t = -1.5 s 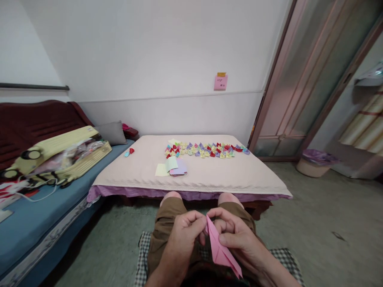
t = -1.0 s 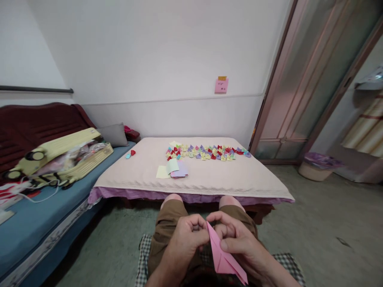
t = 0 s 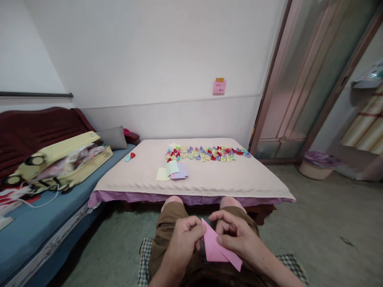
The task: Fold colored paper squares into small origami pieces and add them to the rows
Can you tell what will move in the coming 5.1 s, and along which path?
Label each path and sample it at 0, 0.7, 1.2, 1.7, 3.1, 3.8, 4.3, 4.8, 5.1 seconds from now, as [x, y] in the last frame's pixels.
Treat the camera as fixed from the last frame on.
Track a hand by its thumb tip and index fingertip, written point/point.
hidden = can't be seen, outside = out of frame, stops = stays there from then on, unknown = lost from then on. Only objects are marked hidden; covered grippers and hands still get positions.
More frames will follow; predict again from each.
pink origami paper: [217, 247] [214, 232] [210, 233] [209, 233] [206, 233] [206, 232] stops
left hand: [205, 225]/[201, 238] [202, 216]/[203, 231] [200, 223]/[203, 223] [202, 221]/[205, 223] [200, 220]/[199, 216] [200, 219]/[198, 219] [202, 217]/[198, 219] [204, 218]/[199, 225] [204, 217]/[197, 218]
right hand: [216, 238]/[211, 223] [218, 228]/[217, 231] [212, 228]/[210, 224] [210, 228]/[207, 225] [210, 229]/[206, 228] [209, 227]/[205, 225] stops

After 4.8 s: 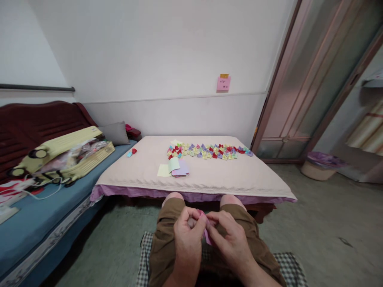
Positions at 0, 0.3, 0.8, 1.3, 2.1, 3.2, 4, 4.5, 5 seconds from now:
pink origami paper: [206, 228] [205, 226] [204, 226] [206, 226] [206, 223] [209, 235] [207, 233] [206, 237] [209, 237]
left hand: [206, 214]/[201, 221] [205, 213]/[199, 214] [202, 212]/[196, 211] [203, 212]/[201, 215] [202, 220]/[206, 215] [210, 219]/[201, 206] [202, 216]/[204, 221] [203, 213]/[202, 216] [208, 219]/[206, 223]

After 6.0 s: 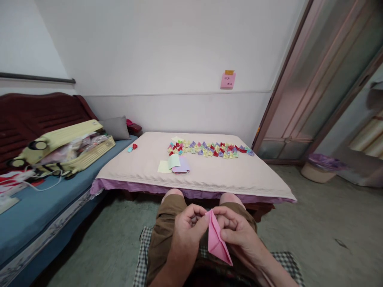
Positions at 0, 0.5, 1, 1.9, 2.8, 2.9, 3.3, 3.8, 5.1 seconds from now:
pink origami paper: [216, 238] [215, 238] [216, 240] [217, 242] [206, 220] [206, 221] [205, 219] [203, 217] [208, 219]
left hand: [209, 215]/[209, 218] [209, 221]/[210, 222] [207, 214]/[206, 218] [210, 218]/[208, 226] [195, 208]/[193, 210] [194, 207]/[193, 209] [194, 206]/[193, 208] [191, 204]/[193, 207] [203, 213]/[209, 212]
right hand: [220, 233]/[213, 212] [219, 233]/[211, 211] [219, 235]/[210, 213] [215, 234]/[209, 212] [225, 225]/[220, 219] [226, 228]/[218, 222] [227, 232]/[215, 232] [226, 230]/[213, 230] [220, 227]/[210, 228]

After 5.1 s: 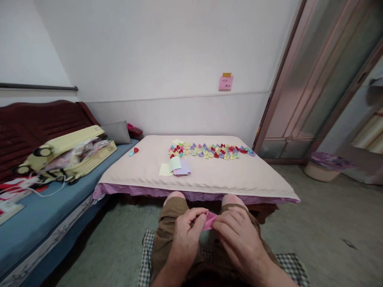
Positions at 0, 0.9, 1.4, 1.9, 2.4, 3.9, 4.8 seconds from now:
left hand: [204, 215]/[211, 214] [210, 221]/[211, 221] [209, 218]/[209, 214] [207, 220]/[207, 210] [207, 222]/[203, 218] [205, 225]/[202, 220] [203, 214]/[194, 204]
right hand: [222, 229]/[212, 229] [214, 217]/[216, 223] [218, 219]/[214, 211] [219, 221]/[213, 211] [218, 220]/[213, 211] [221, 227]/[212, 228] [214, 217]/[222, 231]

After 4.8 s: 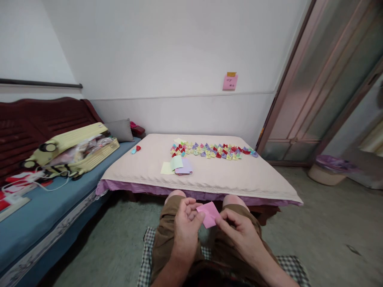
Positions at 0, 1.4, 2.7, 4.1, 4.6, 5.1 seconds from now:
pink origami paper: [209, 214] [218, 223] [212, 221] [211, 214] [210, 214] [211, 223]
left hand: [205, 213]/[196, 203] [211, 222]/[208, 230] [211, 219]/[212, 225] [206, 218]/[208, 209] [206, 215]/[209, 218] [208, 217]/[203, 206]
right hand: [216, 216]/[224, 229] [219, 213]/[217, 207] [221, 216]/[226, 225] [218, 216]/[217, 211] [219, 214]/[217, 218] [215, 220]/[214, 219]

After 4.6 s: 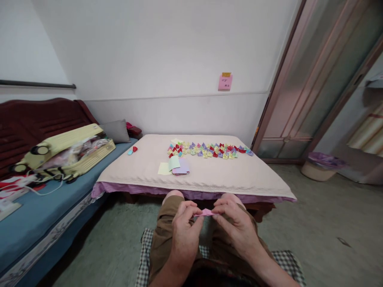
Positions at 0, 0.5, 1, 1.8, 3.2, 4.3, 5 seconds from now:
pink origami paper: [206, 213] [207, 222] [211, 217] [210, 216] [208, 216] [210, 220] [212, 224]
left hand: [202, 214]/[205, 217] [204, 216]/[199, 206] [200, 208]/[202, 213] [207, 220]/[203, 217] [207, 219]/[206, 227] [208, 220]/[206, 226] [210, 223]/[210, 214]
right hand: [215, 213]/[212, 216] [211, 219]/[210, 218] [213, 211]/[217, 220] [213, 213]/[216, 221] [214, 216]/[218, 227] [220, 222]/[211, 220] [214, 221]/[212, 229]

